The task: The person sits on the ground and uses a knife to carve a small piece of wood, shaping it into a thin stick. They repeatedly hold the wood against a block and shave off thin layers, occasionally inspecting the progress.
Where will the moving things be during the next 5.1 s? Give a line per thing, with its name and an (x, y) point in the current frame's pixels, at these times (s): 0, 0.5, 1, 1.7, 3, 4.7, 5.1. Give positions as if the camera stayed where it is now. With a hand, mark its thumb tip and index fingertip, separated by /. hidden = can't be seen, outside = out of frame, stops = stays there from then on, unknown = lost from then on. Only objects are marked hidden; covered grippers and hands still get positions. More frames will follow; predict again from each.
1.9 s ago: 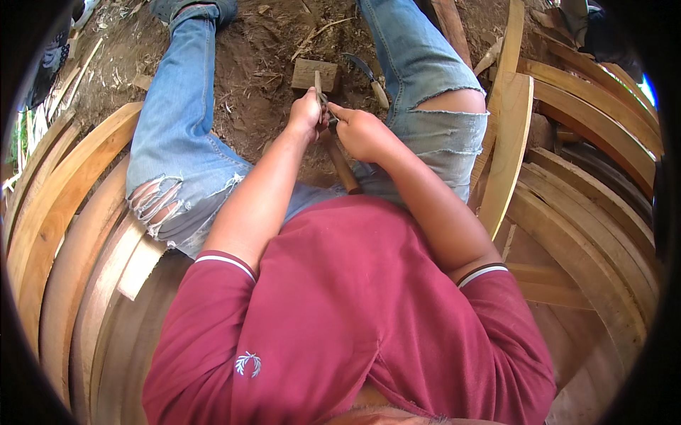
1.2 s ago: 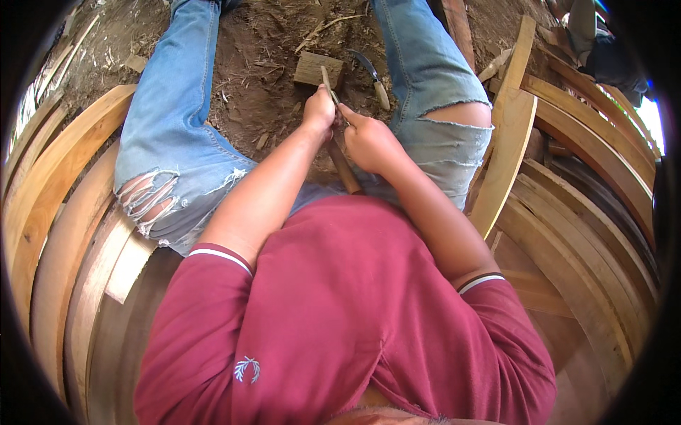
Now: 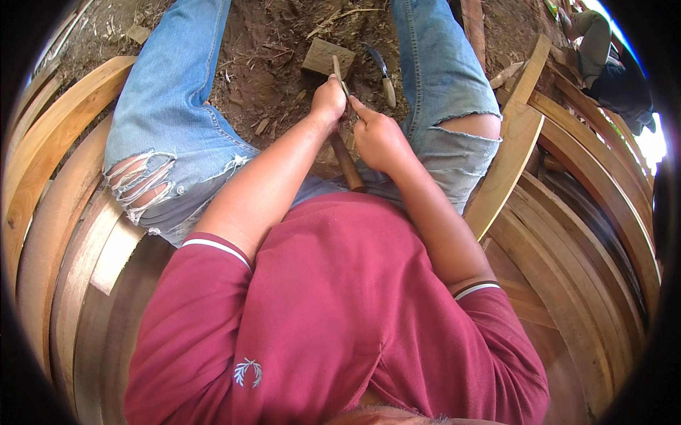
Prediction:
flat metal blade tool with blue handle: (353, 112) (345, 95) (349, 102) (354, 102) (355, 96) (347, 91) (347, 90)
right hand: (363, 122)/(356, 101) (354, 107)/(348, 86) (360, 116)/(352, 95) (365, 114)/(356, 93) (364, 108)/(356, 90) (356, 101)/(349, 83) (354, 99)/(348, 82)

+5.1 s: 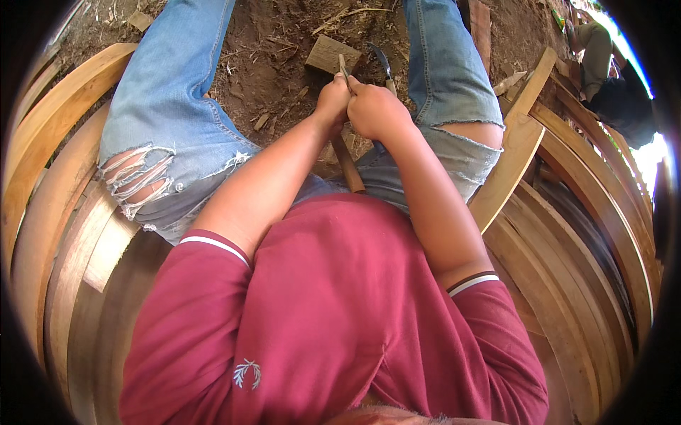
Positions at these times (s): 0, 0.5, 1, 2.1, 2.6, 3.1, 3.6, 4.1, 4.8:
thin pale wooden stick: (344, 70) (344, 71) (345, 69) outside hidden hidden hidden hidden outside
flat metal blade tool with blue handle: (351, 90) (351, 89) (353, 83) (363, 53) (361, 55) (354, 60) (353, 61) (353, 63) (361, 44)
left hand: (340, 72)/(357, 86) (339, 73)/(357, 87) (339, 66)/(356, 82) outside unknown
right hand: (358, 101)/(353, 83) (359, 98)/(353, 83) (356, 87)/(354, 72) (363, 62)/(362, 50) (367, 70)/(365, 59) (359, 73)/(357, 70) (358, 75)/(356, 73) (358, 77)/(355, 75) (360, 52)/(357, 58)

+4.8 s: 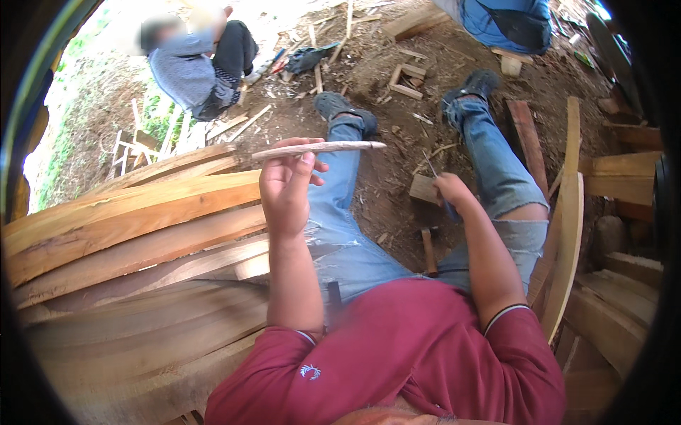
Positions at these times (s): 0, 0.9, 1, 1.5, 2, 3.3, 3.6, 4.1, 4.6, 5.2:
thin pale wooden stick: (317, 148) (358, 176) (359, 174) (394, 197) (402, 202) (380, 170) (386, 174) (395, 181) (389, 168) (386, 164)
flat metal blade tool with blue handle: (435, 175) (435, 157) (439, 155) (427, 162) (424, 163) (466, 175) (467, 190) (480, 205) (484, 191) (471, 185)
left hand: (308, 153)/(305, 141) (353, 185)/(341, 172) (346, 183)/(333, 172) (388, 218)/(379, 202) (398, 221)/(388, 207) (347, 149)/(356, 141) (360, 150)/(372, 141) (372, 153)/(383, 146) (354, 148)/(358, 141) (350, 147)/(355, 140)
right hand: (435, 182)/(436, 187) (413, 169)/(414, 170) (417, 165)/(417, 168) (412, 168)/(405, 166) (410, 169)/(403, 168) (387, 202)/(403, 183) (387, 209)/(404, 192) (392, 213)/(413, 201) (409, 202)/(428, 194) (406, 196)/(422, 189)

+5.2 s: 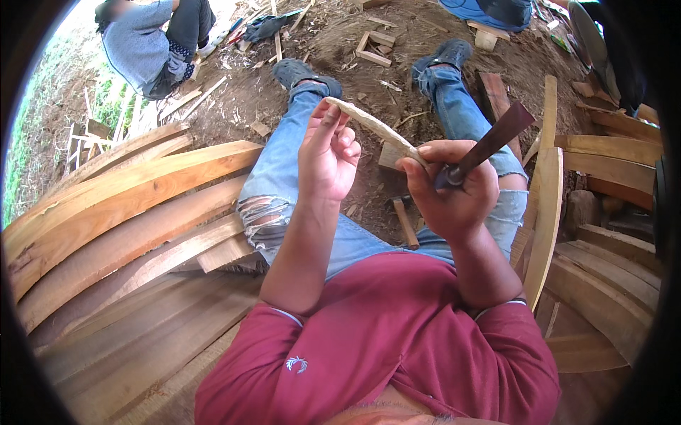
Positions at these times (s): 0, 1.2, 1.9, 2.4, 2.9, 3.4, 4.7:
thin pale wooden stick: (376, 126) (393, 171) (400, 175) stops
flat metal blade tool with blue handle: (479, 153) (396, 161) (417, 198) (414, 196) (414, 198) (410, 193) (413, 199)
left hand: (330, 109)/(335, 101) (393, 162)/(398, 164) (397, 173)/(404, 181) (400, 172)/(406, 173) stops
right hand: (404, 163)/(424, 155) (395, 175)/(404, 169) (421, 206)/(419, 187) (417, 202)/(415, 190) stops

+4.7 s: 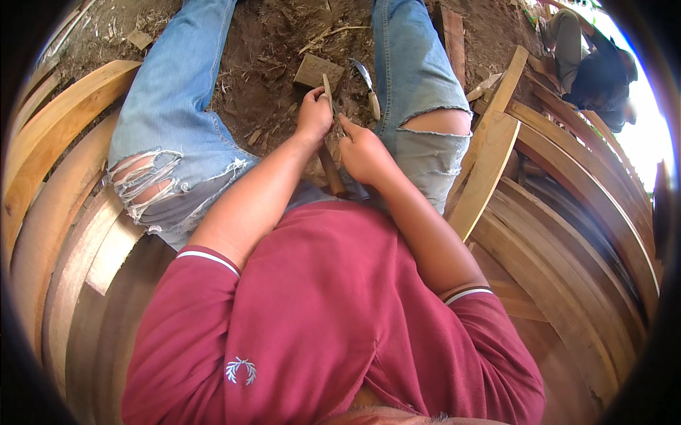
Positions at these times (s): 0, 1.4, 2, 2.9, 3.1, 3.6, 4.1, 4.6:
flat metal blade tool with blue handle: (343, 130) (336, 125) (336, 124) (334, 117) (340, 133) (336, 124) (339, 129) (338, 121)
right hand: (347, 138)/(344, 117) (340, 131)/(338, 112) (340, 132)/(336, 113) (337, 123)/(337, 104) (344, 143)/(343, 121) (340, 131)/(342, 111) (342, 134)/(342, 112) (341, 127)/(341, 108)

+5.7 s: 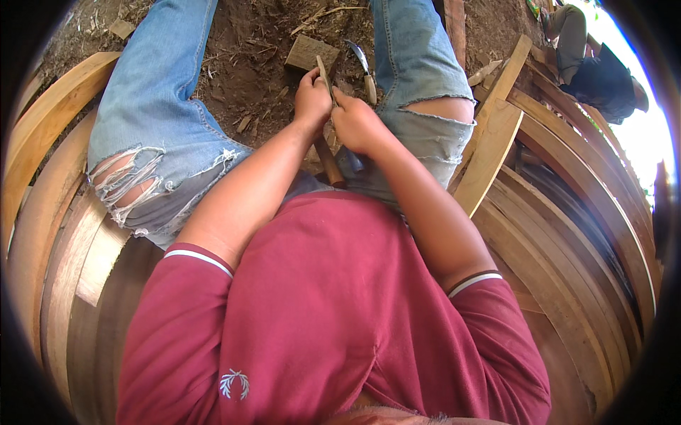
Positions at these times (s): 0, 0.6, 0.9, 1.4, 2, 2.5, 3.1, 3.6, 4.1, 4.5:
right hand: (340, 111)/(337, 91) (343, 121)/(341, 101) (336, 104)/(336, 85) (342, 112)/(336, 93) (338, 97)/(334, 79) (338, 99)/(332, 84) (344, 114)/(341, 95) (341, 106)/(340, 89) (339, 102)/(337, 84) (339, 97)/(336, 81)

